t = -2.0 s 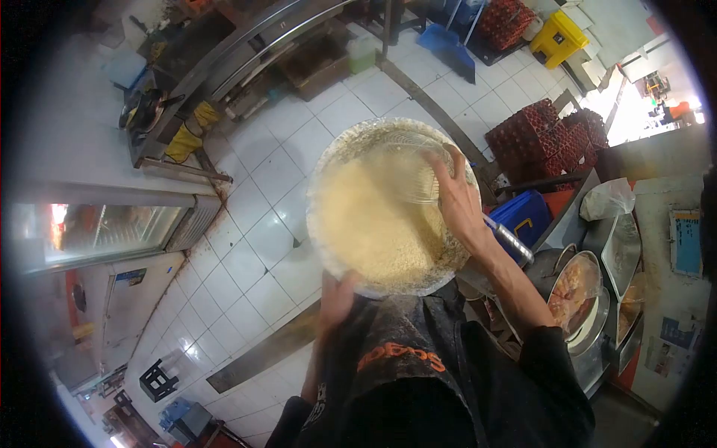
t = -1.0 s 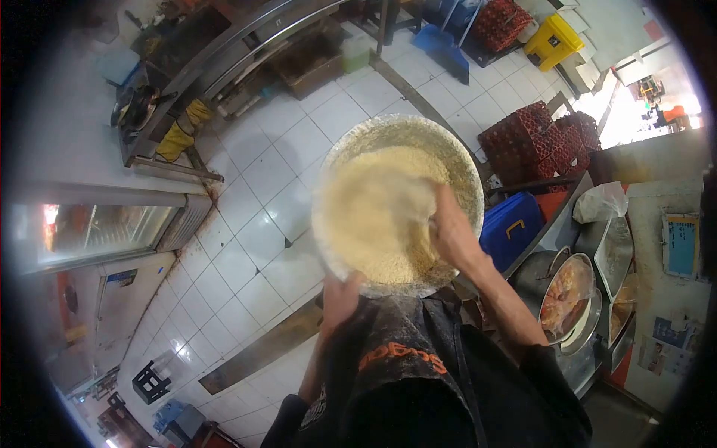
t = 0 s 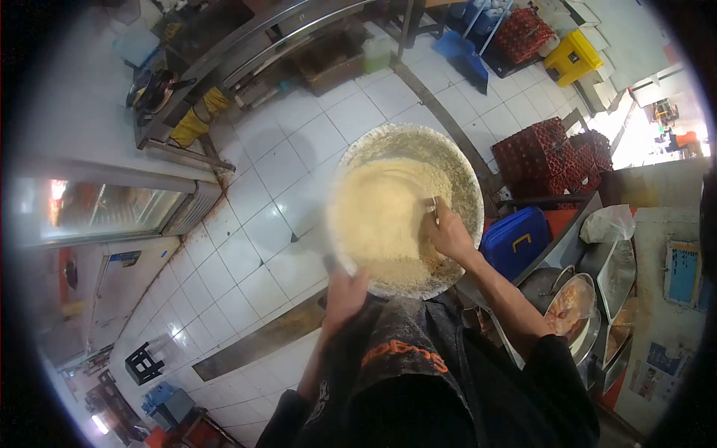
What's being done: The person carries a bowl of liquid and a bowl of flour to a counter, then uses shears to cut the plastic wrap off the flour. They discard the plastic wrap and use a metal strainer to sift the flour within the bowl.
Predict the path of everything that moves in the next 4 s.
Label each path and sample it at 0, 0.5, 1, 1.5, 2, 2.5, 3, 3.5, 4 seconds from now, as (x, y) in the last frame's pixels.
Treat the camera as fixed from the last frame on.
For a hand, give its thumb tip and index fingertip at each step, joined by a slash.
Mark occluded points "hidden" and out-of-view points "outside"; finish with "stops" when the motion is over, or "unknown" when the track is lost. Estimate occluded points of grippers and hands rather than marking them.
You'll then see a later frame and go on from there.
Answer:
metal strainer with handle: (394, 213) (392, 219) (414, 221) (419, 223) (424, 206) (417, 211) (411, 222) (423, 207) (433, 195)
right hand: (426, 214)/(429, 203) (424, 221)/(419, 221) (449, 229)/(445, 230) (458, 225)/(457, 226) (454, 222)/(453, 218) (457, 221)/(454, 211) (456, 221)/(457, 205) (459, 222)/(461, 200) (463, 216)/(469, 189)

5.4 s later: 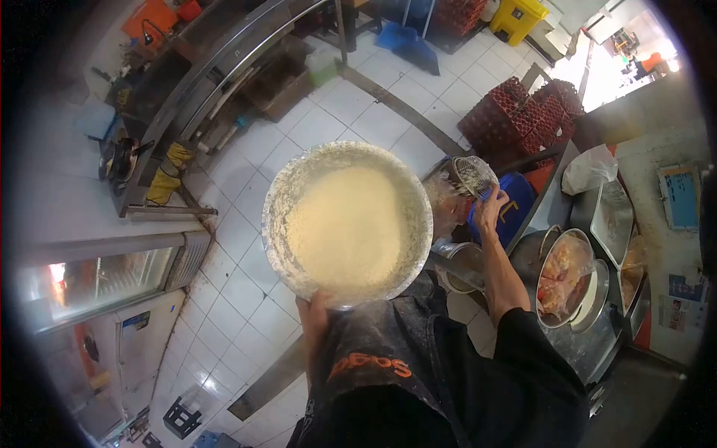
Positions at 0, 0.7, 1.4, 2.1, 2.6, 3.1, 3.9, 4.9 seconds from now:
large bowl of flour: (347, 224) (361, 214) (371, 205) (374, 204) (381, 208) (393, 209) (392, 213) (394, 219)
metal strainer with handle: (470, 177) (399, 187) (392, 218) (406, 185) (412, 199) (418, 193) (415, 193) (400, 229)
left hand: (327, 293)/(318, 279) (324, 274)/(326, 267) (331, 261)/(328, 248) (324, 271)/(329, 257) (333, 261)/(328, 246) (343, 254)/(339, 249) (345, 259)/(336, 251) (349, 272)/(348, 261)
right hand: (482, 199)/(492, 178) (426, 202)/(418, 173) (403, 225)/(392, 198) (417, 196)/(405, 162) (431, 204)/(423, 179) (433, 190)/(421, 164) (431, 194)/(429, 170) (437, 252)/(428, 247)

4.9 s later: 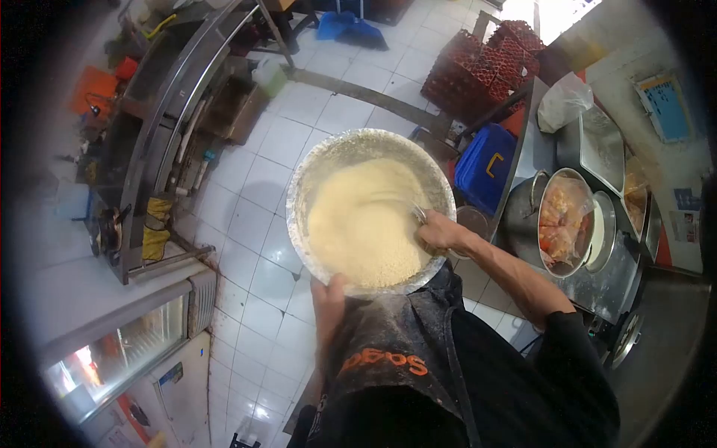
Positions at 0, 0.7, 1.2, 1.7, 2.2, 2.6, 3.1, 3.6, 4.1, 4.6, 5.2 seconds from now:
metal strainer with handle: (381, 218) (366, 218) (364, 233) (370, 217) (376, 202) (369, 222) (362, 213) (362, 207) (362, 205) (362, 206) (363, 228)
left hand: (342, 276)/(339, 265) (338, 276)/(334, 269) (339, 276)/(326, 260) (335, 274)/(330, 260) (336, 274)/(327, 262) (337, 274)/(325, 260) (336, 273)/(325, 259) (339, 275)/(327, 261) (337, 275)/(331, 262) (337, 277)/(328, 264) (338, 276)/(322, 263)
right hand: (424, 232)/(415, 229) (408, 220)/(409, 213) (407, 232)/(407, 230) (415, 215)/(411, 208) (415, 208)/(413, 196) (412, 207)/(411, 194) (407, 210)/(404, 196) (406, 211)/(401, 198) (410, 209)/(402, 193) stops

